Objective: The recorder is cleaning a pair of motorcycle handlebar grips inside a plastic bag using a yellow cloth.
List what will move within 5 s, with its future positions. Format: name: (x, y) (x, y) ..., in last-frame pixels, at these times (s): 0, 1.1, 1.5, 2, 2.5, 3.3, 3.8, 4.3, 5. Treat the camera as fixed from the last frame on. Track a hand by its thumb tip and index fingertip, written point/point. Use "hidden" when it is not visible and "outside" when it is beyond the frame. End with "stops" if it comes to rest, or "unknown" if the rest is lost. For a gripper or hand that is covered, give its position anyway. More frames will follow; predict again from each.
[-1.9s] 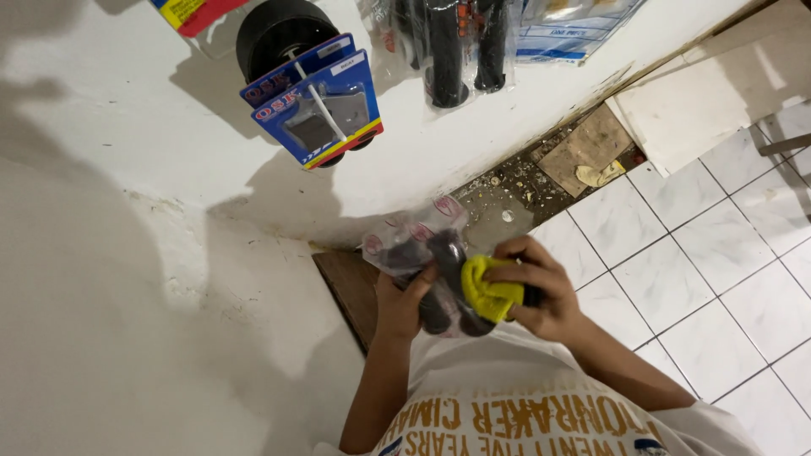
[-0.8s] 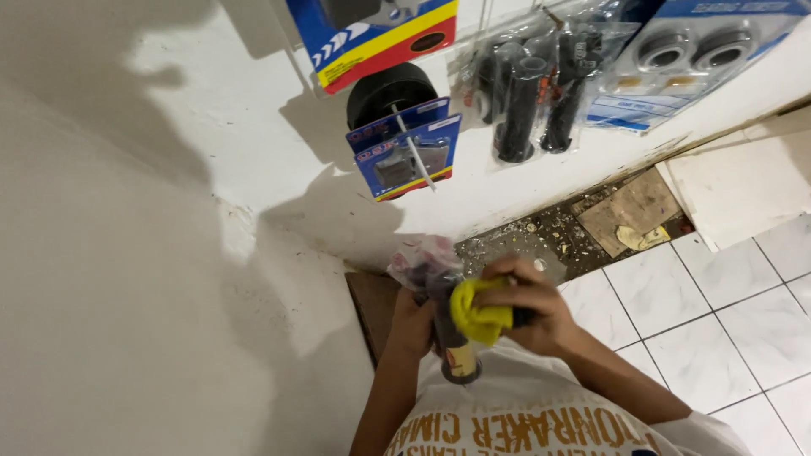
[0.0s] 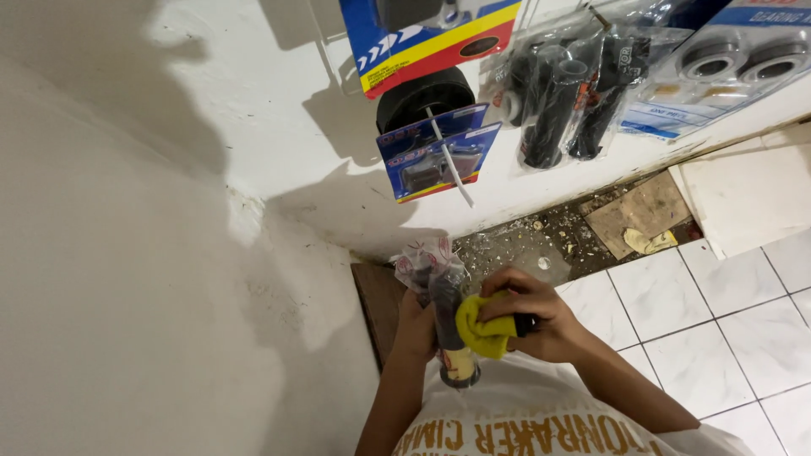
bagged black handlebar grips: (441, 309) (457, 308) (452, 307) (479, 309) (482, 291) (487, 291) (490, 298) (487, 298) (480, 302)
yellow cloth with black trim: (487, 326) (523, 324) (530, 358) (533, 355) (520, 367) (527, 351) (533, 345) (534, 326) (508, 383)
left hand: (447, 298)/(441, 272) (453, 302)/(447, 274) (438, 302)/(437, 266) (471, 325)/(471, 285) (475, 321)/(470, 282) (475, 324)/(477, 293) (475, 323)/(478, 296) (476, 315)/(469, 286) (467, 311)/(460, 284)
right hand: (489, 344)/(481, 318) (534, 340)/(519, 306) (546, 377)/(525, 350) (553, 375)/(533, 348) (542, 388)/(519, 360) (533, 371)/(529, 333) (544, 359)/(534, 323) (550, 347)/(537, 314) (521, 400)/(504, 379)

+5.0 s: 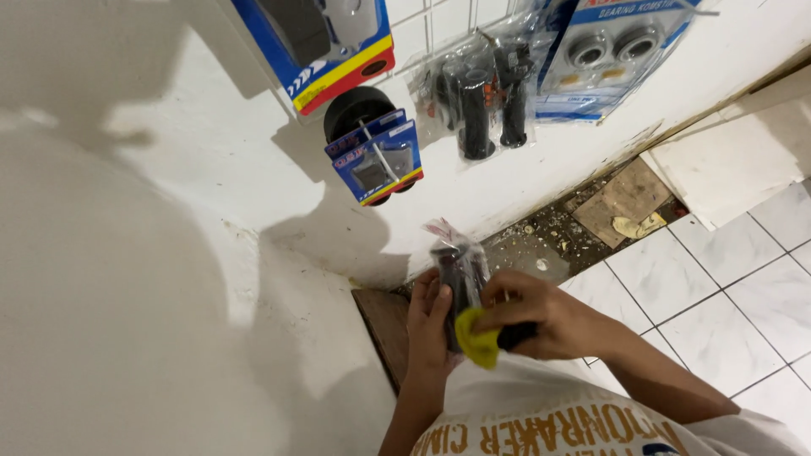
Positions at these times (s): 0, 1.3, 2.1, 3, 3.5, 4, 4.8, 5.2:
bagged black handlebar grips: (459, 281) (474, 272) (475, 280) (480, 272) (488, 279) (485, 276) (480, 248) (476, 251)
yellow cloth with black trim: (482, 336) (505, 309) (513, 298) (500, 322) (525, 296) (520, 289) (511, 253) (505, 244)
left hand: (447, 290)/(440, 269) (477, 305)/(457, 276) (462, 304)/(456, 273) (451, 287)/(465, 265) (479, 296)/(473, 274) (466, 287)/(483, 277) (472, 269)/(468, 242) (464, 265)/(469, 243)
right hand: (497, 351)/(476, 332) (523, 329)/(503, 296) (526, 312)/(510, 277) (521, 343)/(499, 309) (536, 317)/(524, 278) (529, 306)/(521, 270) (522, 270)/(514, 231) (515, 258)/(506, 222)

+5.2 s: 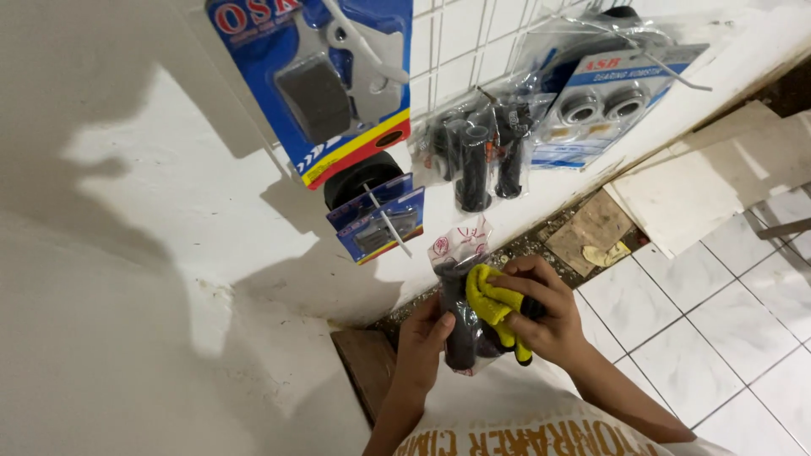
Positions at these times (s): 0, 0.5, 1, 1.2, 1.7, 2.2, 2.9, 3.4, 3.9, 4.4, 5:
bagged black handlebar grips: (461, 299) (466, 295) (457, 290) (480, 304) (485, 296) (474, 296) (487, 304) (473, 298) (471, 300) (482, 305) (484, 301)
yellow cloth with black trim: (494, 301) (500, 299) (491, 371) (525, 318) (527, 364) (519, 393) (508, 380) (503, 369) (514, 356) (524, 338) (527, 386)
left hand: (451, 315)/(452, 290) (460, 331)/(456, 287) (445, 318)/(439, 282) (468, 340)/(464, 298) (478, 338)/(470, 298) (466, 324)/(454, 286) (475, 343)/(472, 300) (460, 330)/(456, 294) (464, 338)/(466, 301) (477, 342)/(474, 304) (468, 334)/(468, 303)
right hand: (505, 316)/(495, 279) (507, 312)/(498, 277) (519, 390)/(490, 360) (538, 338)/(527, 302) (547, 386)/(530, 347) (541, 413)/(519, 384) (527, 405)/(507, 370) (531, 390)/(503, 358) (539, 382)/(514, 346) (543, 366)/(526, 326) (547, 405)/(525, 379)

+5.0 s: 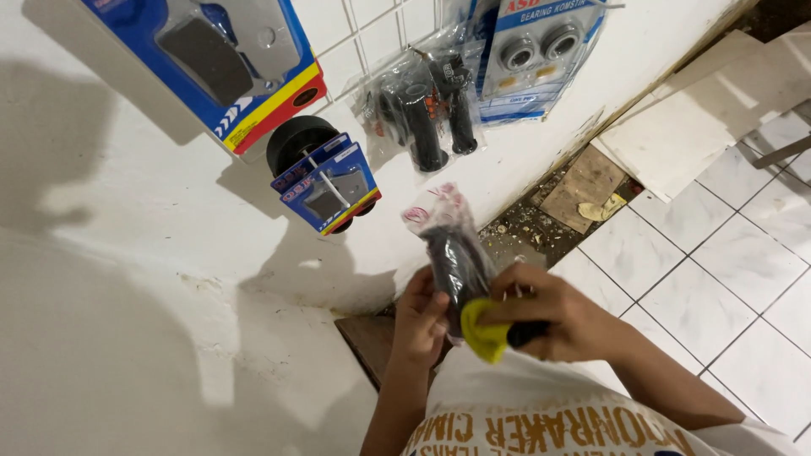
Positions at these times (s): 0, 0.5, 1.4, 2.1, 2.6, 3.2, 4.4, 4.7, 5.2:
bagged black handlebar grips: (456, 263) (467, 268) (488, 286) (465, 269) (457, 268) (441, 281) (449, 279) (453, 283) (464, 296)
yellow cloth with black trim: (487, 329) (502, 328) (521, 294) (502, 288) (493, 296) (472, 292) (510, 268) (512, 288) (524, 302)
left hand: (442, 296)/(444, 269) (455, 305)/(452, 274) (482, 324)/(468, 265) (483, 315)/(451, 267) (457, 311)/(449, 269) (435, 299)/(434, 275) (424, 296)/(434, 266) (421, 295)/(437, 268) (435, 297)/(443, 273)
right hand: (508, 346)/(482, 322) (532, 354)/(502, 320) (533, 312)/(521, 277) (516, 304)/(503, 268) (506, 316)/(491, 278) (488, 309)/(469, 273) (515, 276)/(505, 240) (524, 292)/(505, 259) (532, 310)/(517, 274)

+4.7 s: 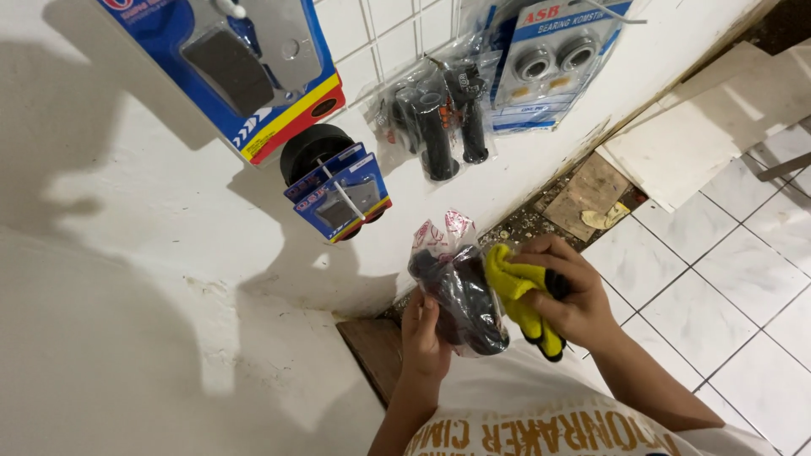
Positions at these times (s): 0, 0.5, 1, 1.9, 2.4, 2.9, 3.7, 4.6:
bagged black handlebar grips: (459, 286) (469, 299) (485, 297) (481, 302) (482, 314) (480, 312) (465, 288) (477, 290)
yellow cloth with black trim: (520, 294) (531, 308) (537, 308) (551, 318) (543, 324) (541, 321) (559, 302) (543, 376)
left hand: (428, 297)/(443, 271) (441, 299)/(449, 276) (457, 301)/(482, 273) (478, 316)/(472, 281) (480, 331)/(490, 298) (480, 323)/(476, 287) (473, 294)/(460, 268) (459, 311)/(458, 269)
right hand: (531, 298)/(514, 264) (539, 316)/(525, 280) (544, 316)/(532, 280) (562, 331)/(546, 292) (556, 337)/(535, 300) (551, 332)/(531, 294) (562, 282)/(559, 262) (555, 375)/(494, 353)

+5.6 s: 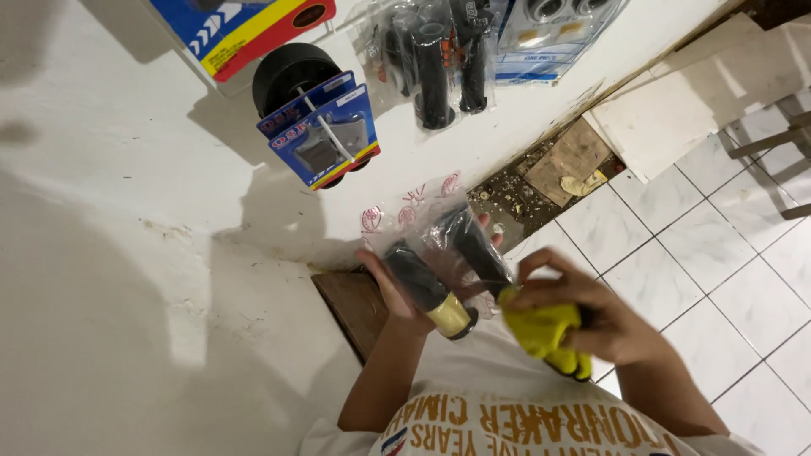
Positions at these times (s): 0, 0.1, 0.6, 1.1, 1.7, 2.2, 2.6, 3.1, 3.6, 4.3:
bagged black handlebar grips: (437, 258) (441, 263) (426, 257) (450, 263) (478, 245) (453, 265) (449, 252) (457, 276) (458, 274) (441, 249)
yellow cloth with black trim: (542, 327) (551, 303) (446, 283) (474, 294) (496, 291) (494, 275) (522, 273) (499, 252) (502, 249) (463, 308)
left hand: (351, 252)/(461, 207) (365, 277)/(458, 217) (393, 272)/(452, 244) (391, 263)/(444, 239) (460, 267)/(456, 227) (407, 257)/(447, 240) (407, 257)/(441, 235) (413, 266)/(453, 251) (405, 266)/(441, 247) (395, 259)/(438, 241)
right hand: (562, 343)/(520, 307) (565, 307)/(540, 261) (474, 310)/(459, 270) (467, 317)/(473, 269) (499, 313)/(498, 260) (500, 290)/(488, 249) (529, 272)/(535, 236) (518, 264)/(513, 215) (494, 266)/(501, 228) (465, 312)/(463, 281)

